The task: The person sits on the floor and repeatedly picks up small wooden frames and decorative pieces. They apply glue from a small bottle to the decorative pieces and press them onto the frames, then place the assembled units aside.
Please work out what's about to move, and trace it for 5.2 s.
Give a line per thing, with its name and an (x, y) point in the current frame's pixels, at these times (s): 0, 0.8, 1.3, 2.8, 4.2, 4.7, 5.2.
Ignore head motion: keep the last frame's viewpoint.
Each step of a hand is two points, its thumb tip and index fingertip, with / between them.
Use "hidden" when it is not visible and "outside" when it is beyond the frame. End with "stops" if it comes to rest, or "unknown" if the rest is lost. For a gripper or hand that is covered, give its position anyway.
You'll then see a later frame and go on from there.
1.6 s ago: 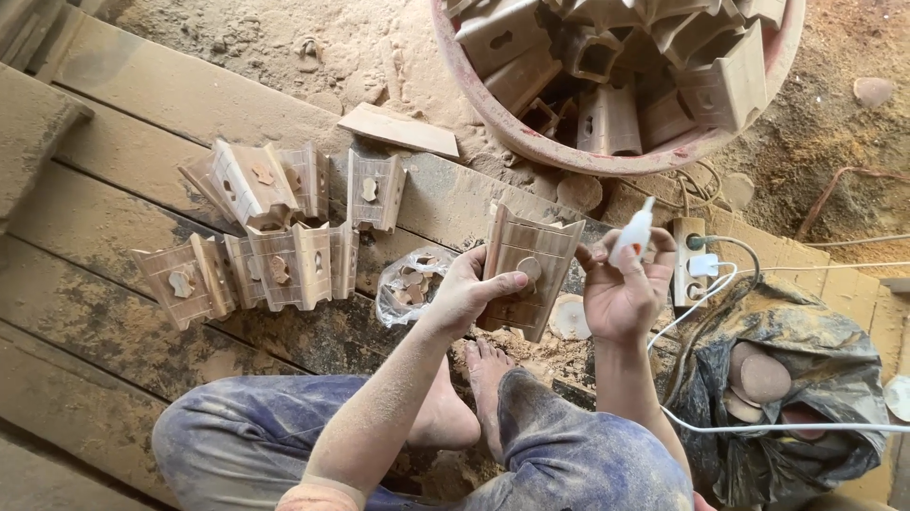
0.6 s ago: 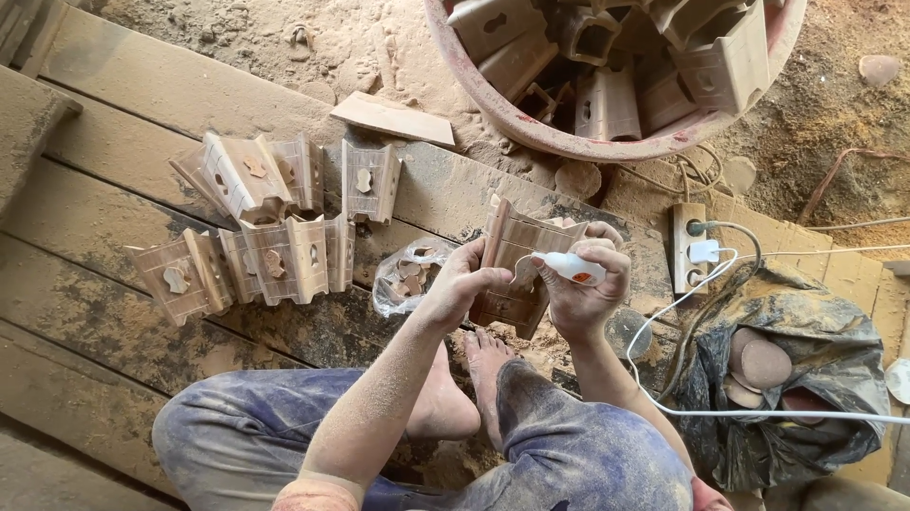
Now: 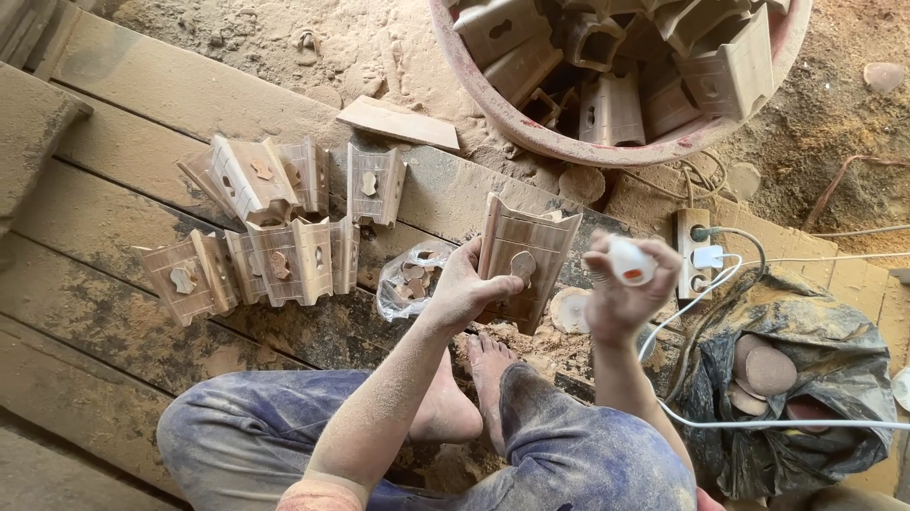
white glue bottle: (628, 261) (584, 267) (592, 276) (595, 278) (594, 280) (617, 271) (624, 264)
carved wooden frame: (526, 263) (520, 258) (529, 263) (531, 259) (530, 257) (525, 256) (458, 257)
left hand: (529, 283)/(513, 259) (529, 281)/(513, 256) (551, 286)/(531, 267) (543, 287)/(530, 278) (542, 284)/(529, 268) (532, 278)/(517, 258) (458, 301)/(450, 253)
right hand: (589, 253)/(633, 242) (609, 258)/(596, 253) (594, 259)/(607, 261) (588, 260)/(606, 264) (588, 260)/(611, 266) (633, 258)/(643, 259) (642, 252)/(651, 263)

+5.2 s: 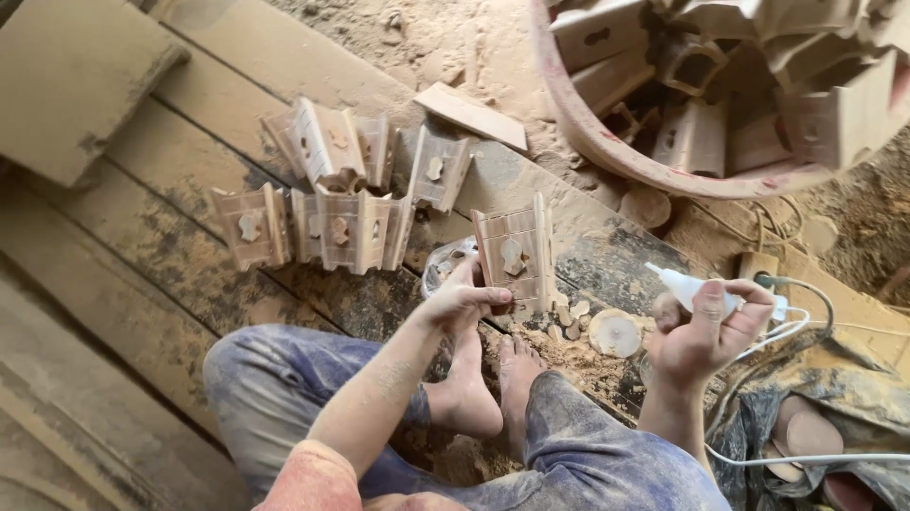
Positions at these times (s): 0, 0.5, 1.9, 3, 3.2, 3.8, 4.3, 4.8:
white glue bottle: (697, 294) (669, 284) (679, 244) (627, 268) (613, 270) stops
carved wooden frame: (515, 255) (494, 264) (125, 254) hidden hidden hidden hidden hidden
carved wooden frame: (691, 138) (691, 138) (691, 138) (691, 138) (691, 138) (702, 123) (674, 137) (660, 169)
left hand: (509, 298)/(506, 250) (482, 301)/(485, 272) (144, 295)/(141, 262) unknown
right hand: (716, 285)/(723, 298) (693, 270)/(704, 281) (723, 245)/(689, 253) (604, 267)/(619, 261) (591, 272)/(602, 266) (638, 296)/(647, 284) (661, 322)/(651, 310) (574, 317)/(566, 301)

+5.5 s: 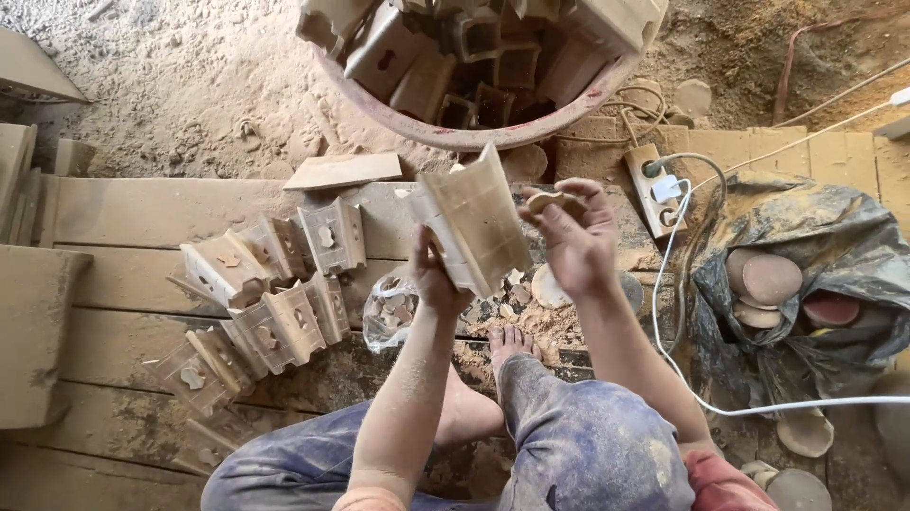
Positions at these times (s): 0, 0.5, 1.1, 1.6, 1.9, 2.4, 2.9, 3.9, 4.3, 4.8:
carved wooden frame: (472, 221) (489, 233) (495, 232) (482, 222) (483, 226) (486, 248) (478, 252) (457, 253) (452, 249) (451, 245)
small wooden decorative piece: (552, 203) (555, 193) (528, 240) (516, 243) (507, 251) (494, 265) (481, 264) (458, 259) (454, 256) (453, 252)
left hand: (424, 213)/(453, 195) (467, 249)/(436, 211) (499, 266)/(436, 223) (505, 248)/(437, 208) (498, 238)/(434, 198) (475, 265)/(427, 206) (483, 274)/(425, 193) (457, 261)/(402, 206) stops
right hand: (548, 205)/(561, 187) (559, 197)/(571, 192) (532, 253)/(548, 246) (521, 249)/(527, 248) (510, 268)/(515, 236) (499, 286)/(508, 248) (497, 292)/(501, 256) (535, 292)/(525, 263) (535, 284)/(533, 255) (513, 258)/(525, 221)

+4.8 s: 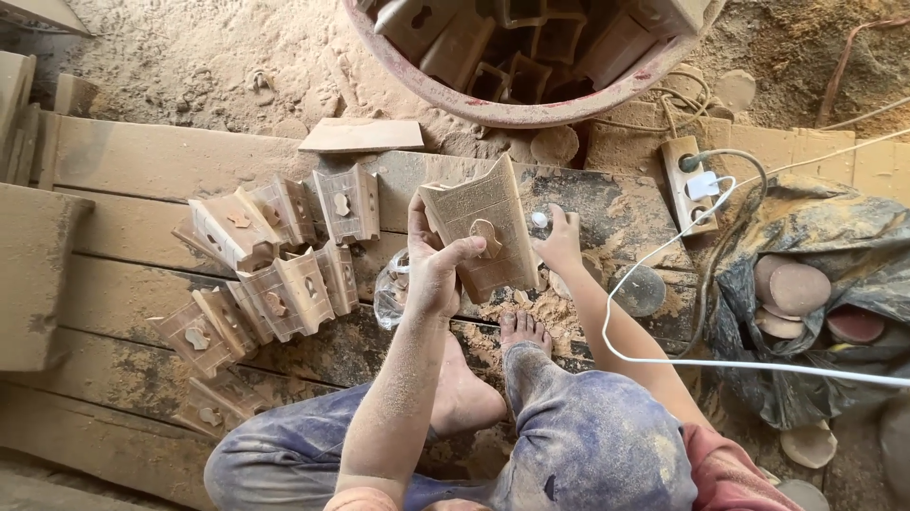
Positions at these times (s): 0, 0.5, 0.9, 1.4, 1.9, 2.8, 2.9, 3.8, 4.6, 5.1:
white glue bottle: (539, 220) (539, 214) (571, 198) (552, 236) (556, 237) (544, 232) (544, 232) (564, 249) (556, 261) (561, 260)
carved wooden frame: (481, 229) (472, 227) (476, 242) (484, 244) (483, 243) (482, 236) (481, 236) (478, 241) (497, 249) (499, 248)
small wooden decorative piece: (485, 237) (478, 240) (470, 251) (487, 249) (489, 251) (494, 245) (493, 245) (484, 250) (497, 260) (500, 261)
left hand: (485, 242)/(434, 186) (480, 247)/(423, 189) (469, 256)/(424, 209) (487, 253)/(435, 215) (488, 251)/(433, 208) (493, 249)/(437, 202) (493, 249)/(436, 201) (484, 254)/(428, 204) (497, 261)/(450, 212) (497, 262)/(451, 213)
right hand: (532, 244)/(548, 206) (526, 217)/(534, 208) (573, 214)/(582, 193) (563, 225)/(553, 218) (572, 223)/(560, 217) (557, 245)/(568, 226) (556, 245)/(568, 227) (582, 238)/(578, 229) (548, 245)/(562, 240) (563, 244)/(577, 236)

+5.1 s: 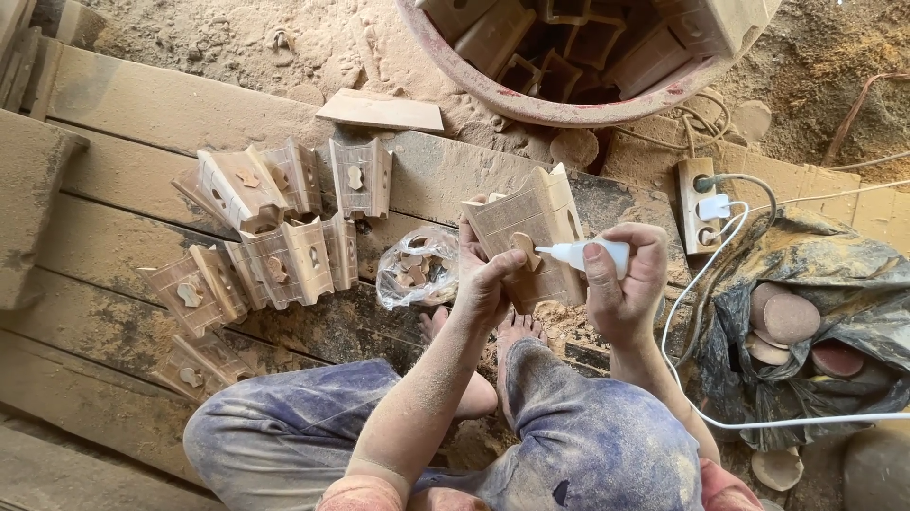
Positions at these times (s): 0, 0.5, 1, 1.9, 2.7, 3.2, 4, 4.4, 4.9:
white glue bottle: (590, 257) (590, 259) (590, 256) (645, 225) (637, 214) (628, 216) (615, 229) (599, 237) (550, 198)
carved wooden frame: (526, 238) (526, 240) (527, 240) (534, 241) (528, 249) (524, 250) (468, 239) (355, 271) (104, 350)
small wooden decorative piece: (525, 251) (525, 250) (526, 250) (519, 251) (516, 259) (516, 256) (471, 240) (358, 273) (83, 364)
left hand: (524, 252)/(480, 197) (525, 253)/(482, 199) (527, 254)/(485, 202) (521, 252)/(493, 217) (521, 254)/(488, 221) (514, 265)/(477, 227) (434, 258)/(416, 200) (337, 301)/(315, 235) (80, 390)/(50, 347)
right hand: (595, 241)/(608, 236) (593, 242)/(614, 239) (595, 240)/(620, 233) (674, 226)/(673, 214) (658, 220)/(664, 207) (639, 216)/(647, 206) (637, 225)/(648, 217) (619, 230)/(641, 218) (559, 203)/(585, 175)

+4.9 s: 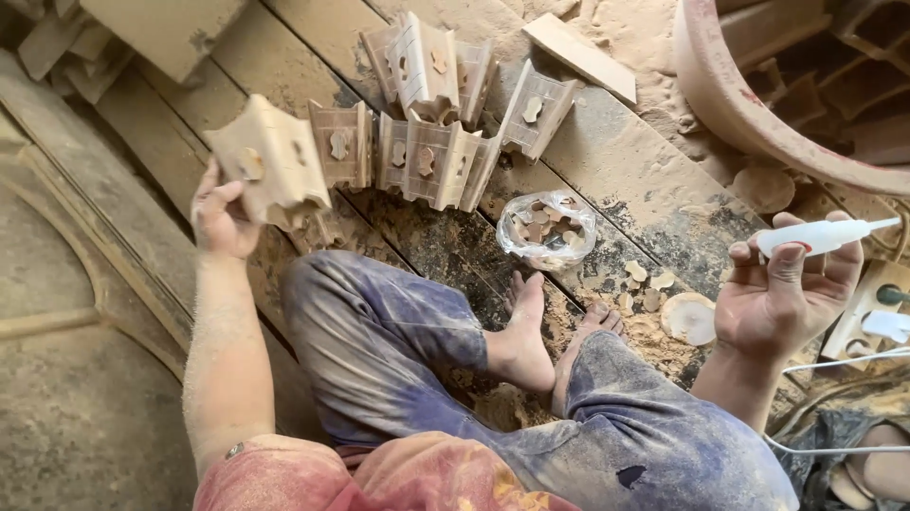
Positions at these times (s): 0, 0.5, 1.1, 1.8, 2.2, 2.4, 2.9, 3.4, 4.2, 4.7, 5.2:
white glue bottle: (818, 237) (757, 226) (679, 230) (667, 226) stops
carved wooden frame: (270, 160) (289, 43) (355, 57) (320, 146) (249, 77) (260, 61) (323, 82) (322, 88) (333, 82) stops
small wooden decorative piece: (250, 163) (271, 40) (341, 57) (312, 149) (230, 85) (253, 56) (318, 77) (318, 87) (331, 80) stops
left hand: (243, 185)/(231, 135) (269, 60)/(251, 17) (329, 66)/(319, 16) (290, 154)/(285, 113) (237, 107)/(211, 82) (267, 83)/(229, 95) (318, 96)/(298, 82) (307, 101)/(289, 96) (316, 143)/(283, 119) (353, 188)/(326, 166) (550, 244)/(538, 208)
right hand: (795, 244)/(840, 229) (739, 224)/(750, 219) (667, 237)/(680, 224) (653, 231)/(669, 216) (656, 229)/(667, 218) (656, 227)/(669, 216) (670, 232)/(672, 219) outside outside outside outside

